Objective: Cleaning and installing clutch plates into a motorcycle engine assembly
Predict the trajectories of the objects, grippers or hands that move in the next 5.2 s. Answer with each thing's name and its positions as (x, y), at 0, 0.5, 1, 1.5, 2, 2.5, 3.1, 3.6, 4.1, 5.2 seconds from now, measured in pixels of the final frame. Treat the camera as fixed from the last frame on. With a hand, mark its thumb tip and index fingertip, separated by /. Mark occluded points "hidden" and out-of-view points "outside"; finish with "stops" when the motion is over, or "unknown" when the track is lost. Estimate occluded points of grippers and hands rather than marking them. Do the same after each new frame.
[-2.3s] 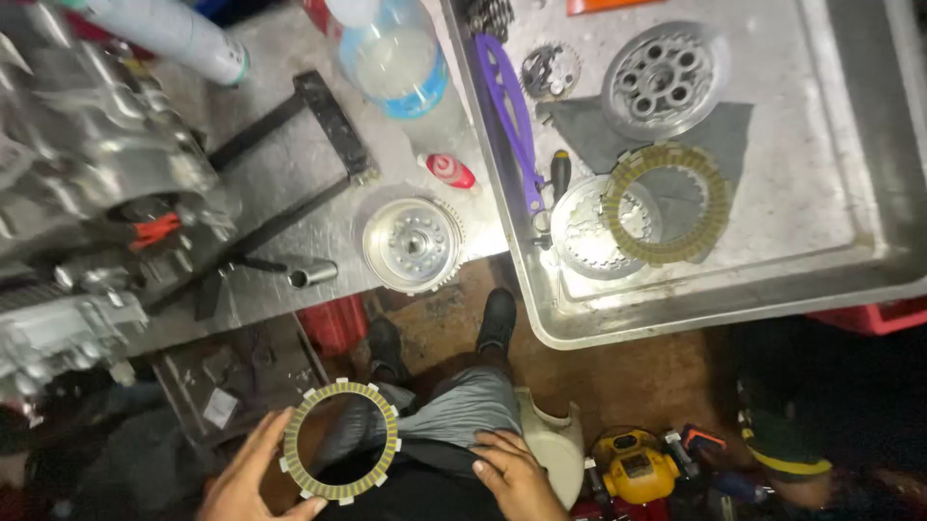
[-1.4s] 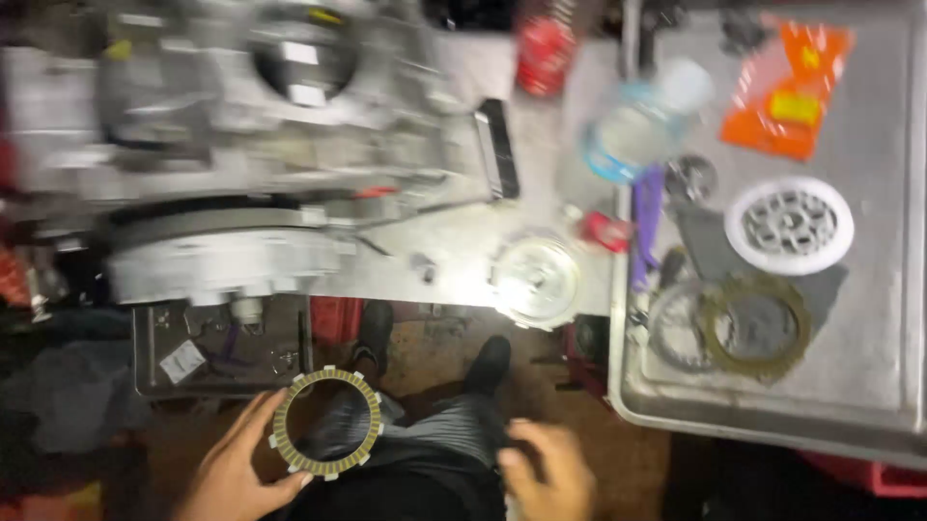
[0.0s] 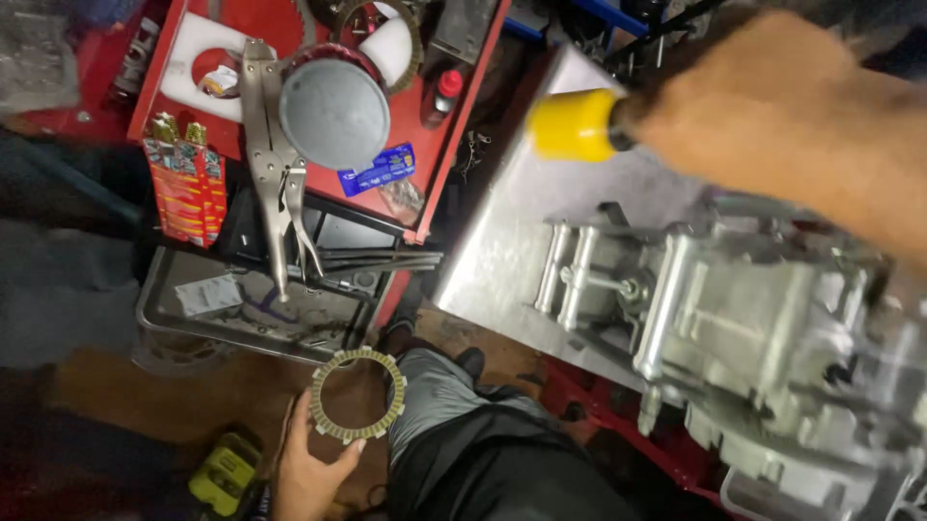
ring-shaped clutch friction plate: (356, 395) (389, 462) (378, 462) (371, 457) (403, 486) (516, 472) (586, 508) (586, 512) (591, 501) (595, 472)
yellow pump oil can: (587, 126) (484, 399) (510, 307) (516, 303) (506, 301) outside outside outside outside outside
left hand: (358, 443)/(307, 390) (388, 512)/(337, 468) (376, 517)/(322, 469) (362, 510)/(313, 463) outside/(353, 494) (477, 511)/(486, 479) outside/(564, 517) outside/(561, 518) outside/(563, 505) (550, 503)/(569, 479)
right hand: (742, 126)/(679, 117) (525, 384)/(527, 381) (546, 347)/(539, 316) (488, 323)/(554, 296) (479, 305)/(524, 291) outside outside outside outside outside

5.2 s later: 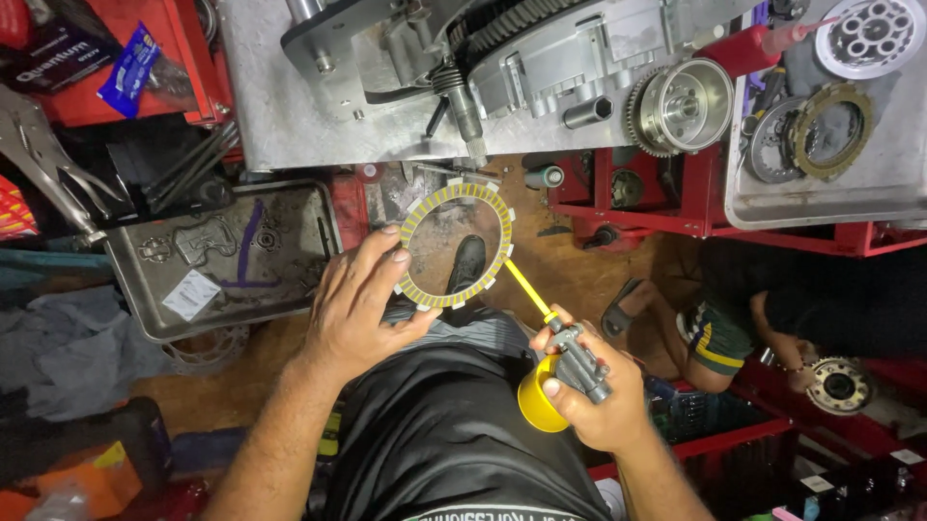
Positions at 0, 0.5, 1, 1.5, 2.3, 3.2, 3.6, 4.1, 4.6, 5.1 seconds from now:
ring-shaped clutch friction plate: (453, 245) (461, 240) (459, 235) (463, 229) (452, 239) (472, 247) (478, 253) (482, 259) (480, 264) (471, 271)
yellow pump oil can: (562, 381) (572, 372) (567, 381) (567, 396) (571, 394) (550, 408) (539, 395) (529, 373) (534, 357) (539, 350)
left hand: (432, 300)/(400, 260) (442, 295)/(407, 253) (443, 289)/(405, 248) (450, 284)/(410, 241) (442, 295)/(397, 246) (457, 299)/(428, 252) (464, 308)/(436, 254) (468, 309)/(440, 254) (464, 314)/(435, 260) (454, 314)/(432, 261)
right hand: (547, 379)/(550, 355) (558, 370)/(566, 349) (549, 378)/(557, 361) (547, 394)/(543, 362) (553, 396)/(546, 360) (533, 414)/(517, 364) (522, 401)/(510, 344) (508, 378)/(502, 330) (510, 357)/(508, 321) (518, 349)/(519, 281)

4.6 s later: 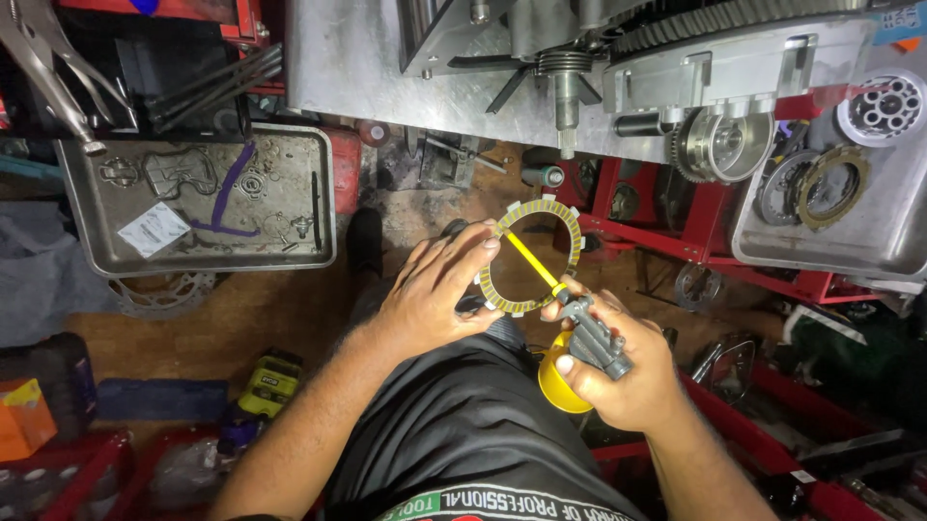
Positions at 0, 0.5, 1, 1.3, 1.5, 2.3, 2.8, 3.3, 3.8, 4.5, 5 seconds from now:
ring-shaped clutch friction plate: (530, 256) (528, 262) (527, 264) (527, 264) (526, 263) (537, 256) (536, 229) (540, 241) (561, 252) (558, 243) (555, 233)
yellow pump oil can: (582, 359) (589, 353) (596, 347) (593, 350) (584, 350) (594, 348) (649, 382) (647, 363) (652, 353) (621, 361) (603, 375)
left hand: (498, 303)/(491, 245) (495, 303)/(497, 247) (494, 304)/(493, 250) (491, 304)/(490, 248) (494, 302)/(495, 247) (504, 298)/(499, 235) (504, 286)/(472, 195) (494, 258)/(511, 267) (515, 275)/(528, 270) (514, 267)/(527, 261) (509, 266)/(520, 257)
right hand: (557, 355)/(557, 319) (566, 348)/(578, 281) (576, 343)/(584, 288) (573, 343)/(584, 284) (564, 348)/(573, 290) (571, 349)/(587, 279) (631, 389)/(658, 313) (617, 370)/(656, 312) (623, 356)/(656, 299) (595, 367)/(622, 306) (578, 379)/(599, 321)

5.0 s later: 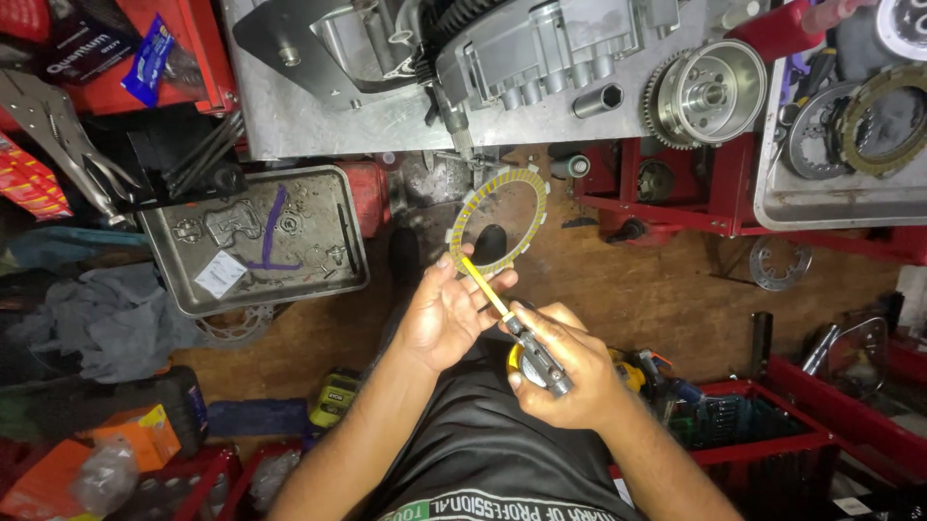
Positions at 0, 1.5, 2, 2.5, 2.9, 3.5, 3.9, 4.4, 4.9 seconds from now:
ring-shaped clutch friction plate: (498, 223) (476, 206) (487, 220) (491, 224) (489, 223) (487, 219) (485, 216) stops
yellow pump oil can: (535, 363) (570, 338) (552, 307) (565, 310) (573, 304) (581, 306) (581, 315) (578, 333) (572, 345)
left hand: (450, 263)/(469, 252) (423, 246)/(463, 234) (433, 257)/(467, 243) (440, 259)/(471, 246) (437, 258)/(470, 247) (436, 257)/(470, 243) (434, 251)/(469, 240) stops
right hand: (516, 370)/(518, 308) (549, 342)/(564, 275) (529, 320)/(541, 245) (542, 317)/(557, 241) (553, 309)/(570, 240) (559, 307)/(576, 253) (559, 319)/(572, 268) (555, 335)/(567, 290) (549, 349)/(557, 296)

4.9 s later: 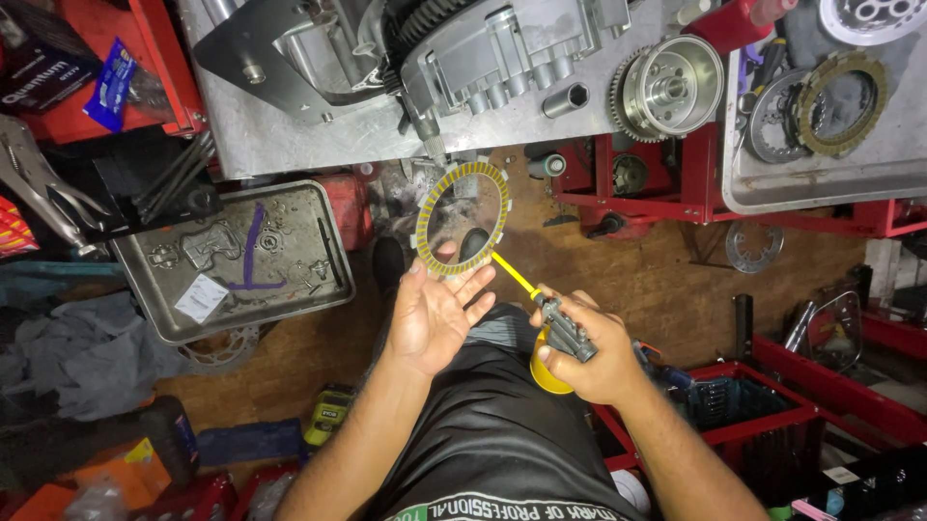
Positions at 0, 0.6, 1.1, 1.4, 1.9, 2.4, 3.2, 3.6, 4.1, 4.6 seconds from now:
ring-shaped clutch friction plate: (462, 219) (461, 218) (453, 219) (440, 236) (403, 245) (417, 256) (536, 192) (557, 213) (538, 141) (534, 140)
yellow pump oil can: (559, 346) (564, 338) (561, 303) (557, 200) (538, 106) (522, 98) stops
left hand: (417, 259)/(453, 246) (415, 261)/(450, 247) (408, 263)/(435, 245) (417, 291)/(375, 224) (403, 313)/(318, 251) (409, 327)/(344, 316) (508, 272)/(464, 204) (524, 306)/(434, 153) (491, 254)/(449, 164) (459, 236)/(447, 165)
right hand: (538, 351)/(542, 298) (541, 341)/(547, 288) (550, 297)/(568, 240) (552, 197)/(614, 148) (512, 108)/(592, 68) (548, 138)/(581, 98) (620, 158)/(618, 131) (652, 171)/(648, 162) (617, 146)/(608, 155) (619, 139)/(610, 150)

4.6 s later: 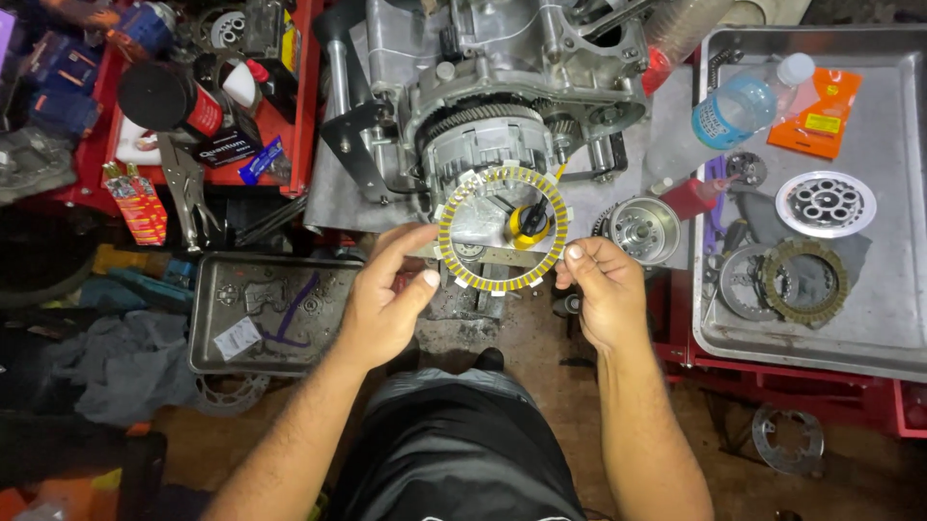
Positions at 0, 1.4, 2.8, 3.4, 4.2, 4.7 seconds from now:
ring-shaped clutch friction plate: (501, 229) (486, 182) hidden hidden hidden hidden
left hand: (430, 275)/(433, 224) (447, 239)/(420, 194) unknown
right hand: (570, 248)/(566, 256) (546, 203)/(552, 176) (514, 208)/(510, 174) (529, 217)/(551, 176) (536, 219)/(556, 175) (532, 227)/(553, 187)

